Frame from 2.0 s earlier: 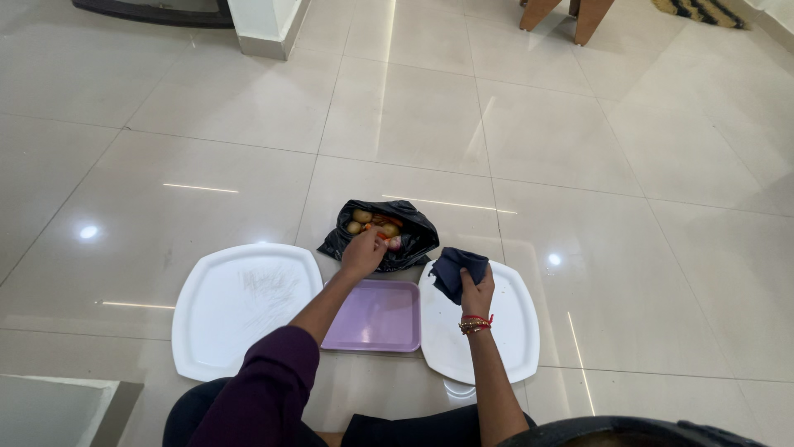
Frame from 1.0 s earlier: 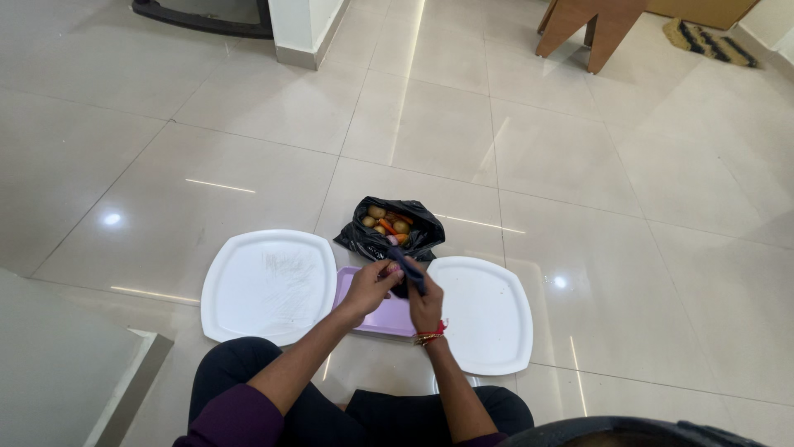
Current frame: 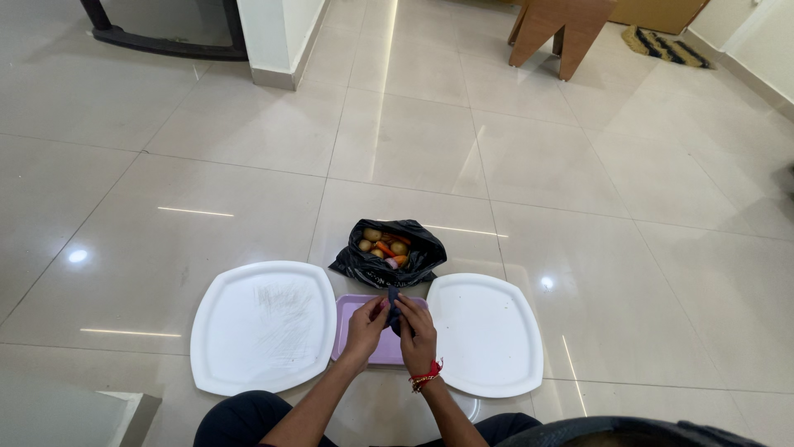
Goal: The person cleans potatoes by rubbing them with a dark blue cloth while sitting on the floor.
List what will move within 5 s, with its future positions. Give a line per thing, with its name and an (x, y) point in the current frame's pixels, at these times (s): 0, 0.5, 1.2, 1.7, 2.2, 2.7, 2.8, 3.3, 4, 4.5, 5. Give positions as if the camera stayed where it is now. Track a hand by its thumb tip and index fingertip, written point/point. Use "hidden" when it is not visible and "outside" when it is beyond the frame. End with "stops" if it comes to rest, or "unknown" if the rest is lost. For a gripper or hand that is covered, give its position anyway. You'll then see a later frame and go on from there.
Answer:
dark blue cloth: (395, 308) (403, 312) (412, 312) (413, 312) (403, 314) (418, 315) (415, 316) (405, 319) (405, 318) (415, 314) (406, 317)
small pink onion: (383, 304) (391, 303) (402, 309) (400, 307) (392, 303) (406, 311) (404, 309) (395, 305) (393, 307) (404, 315) (394, 311)
left hand: (389, 303)/(393, 295) (393, 303)/(398, 300) (404, 314)/(405, 305) (404, 311)/(404, 304) (395, 305)/(395, 297) (407, 316)/(403, 300) (405, 311)/(402, 301) (396, 303)/(399, 299) (396, 311)/(398, 295) (405, 319)/(406, 305) (398, 316)/(396, 297)
right hand: (406, 316)/(399, 300) (409, 309)/(404, 295) (418, 311)/(415, 299) (418, 313)/(413, 300) (413, 321)/(407, 306) (422, 313)/(416, 299) (421, 314)/(416, 299) (416, 321)/(412, 306) (414, 322)/(409, 309) (420, 314)/(415, 301) (415, 317)/(409, 305)

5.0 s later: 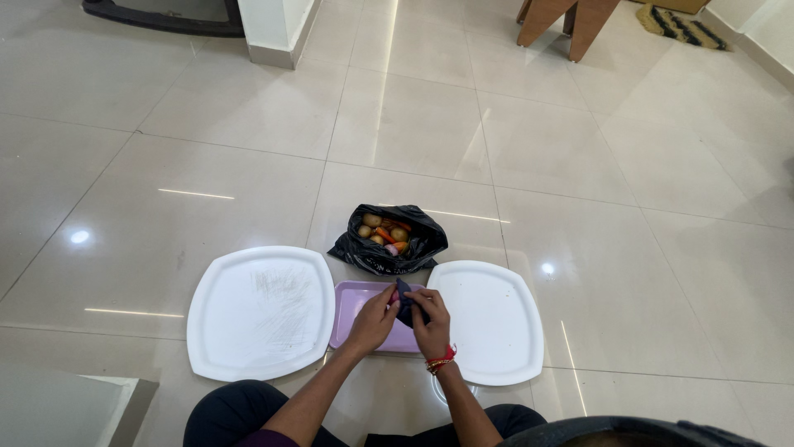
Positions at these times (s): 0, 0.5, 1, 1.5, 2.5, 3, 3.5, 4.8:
left hand: (398, 303)/(397, 284) (400, 312)/(402, 302) (404, 307)/(403, 290) (400, 298)/(398, 283) (400, 300)/(396, 286) (396, 299)/(393, 286) (402, 303)/(400, 287) (396, 307)/(393, 284)

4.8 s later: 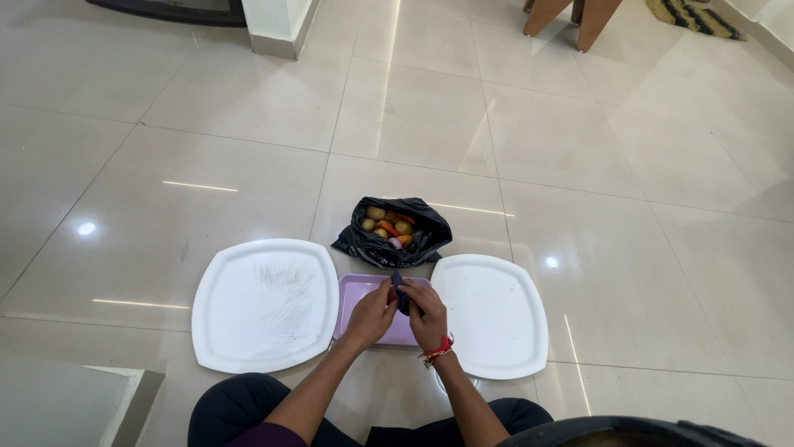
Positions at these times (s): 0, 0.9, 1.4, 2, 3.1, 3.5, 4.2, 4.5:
left hand: (396, 302)/(394, 279) (397, 293)/(396, 278) (404, 294)/(402, 283) (400, 292)/(400, 279) (395, 286)/(399, 286) (395, 284)/(400, 297) (384, 279)/(394, 298) (405, 290)/(408, 304)

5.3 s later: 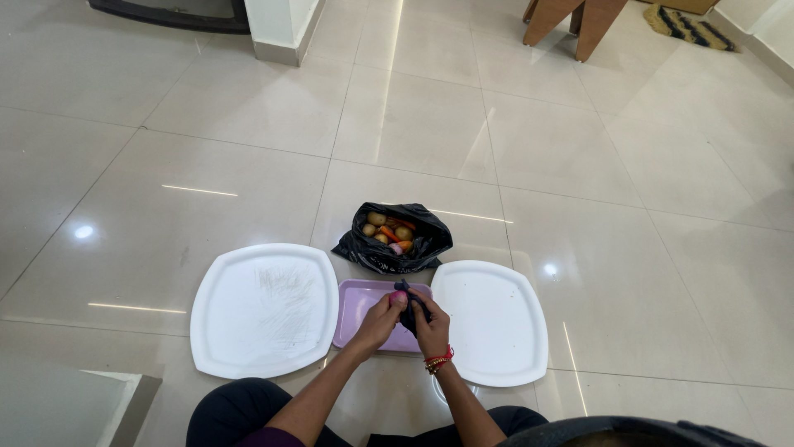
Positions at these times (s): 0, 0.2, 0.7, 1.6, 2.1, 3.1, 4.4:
left hand: (402, 294)/(406, 308) (393, 291)/(401, 306) (400, 297)/(403, 296) (389, 292)/(397, 303) (400, 306)/(402, 315) (410, 312)/(408, 300) (398, 300)/(400, 296)
right hand: (412, 303)/(408, 289) (407, 307)/(404, 292) (411, 306)/(406, 291) (408, 309)/(403, 294) (411, 322)/(407, 309) (421, 312)/(418, 299) (412, 315)/(411, 300)

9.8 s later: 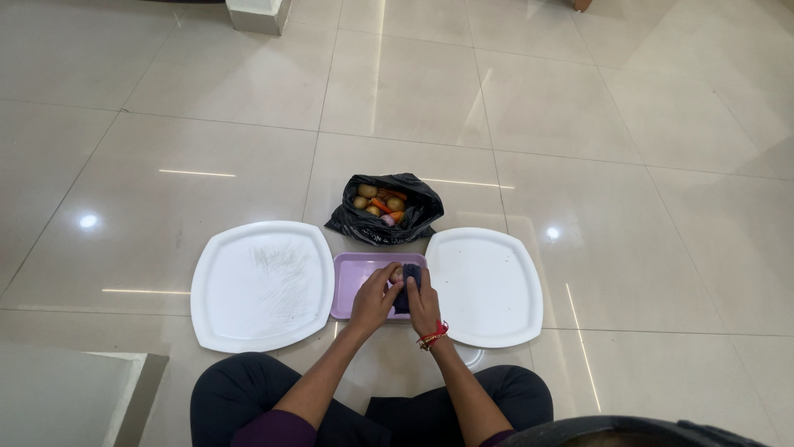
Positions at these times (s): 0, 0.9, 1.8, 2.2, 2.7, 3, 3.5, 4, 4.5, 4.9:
dark blue cloth: (408, 283) (403, 292) (410, 292) (409, 289) (404, 282) (402, 285) (403, 286) (395, 288) stops
small pink onion: (396, 274) (391, 279) (399, 287) (399, 286) (393, 279) (391, 282) (390, 278) (385, 280) stops
left hand: (402, 284)/(398, 264) (393, 293)/(396, 265) (396, 300)/(400, 274) (399, 298)/(401, 272) (399, 293)/(398, 269) (396, 293)/(394, 272) (395, 285)/(394, 266) (392, 290)/(391, 270) stops
right hand: (413, 277)/(410, 276) (410, 277)/(401, 272) (417, 277)/(406, 278) (416, 278)/(409, 276) (411, 284)/(406, 272) (407, 283)/(403, 269) (406, 280)/(405, 269) (402, 289)/(397, 275) stops

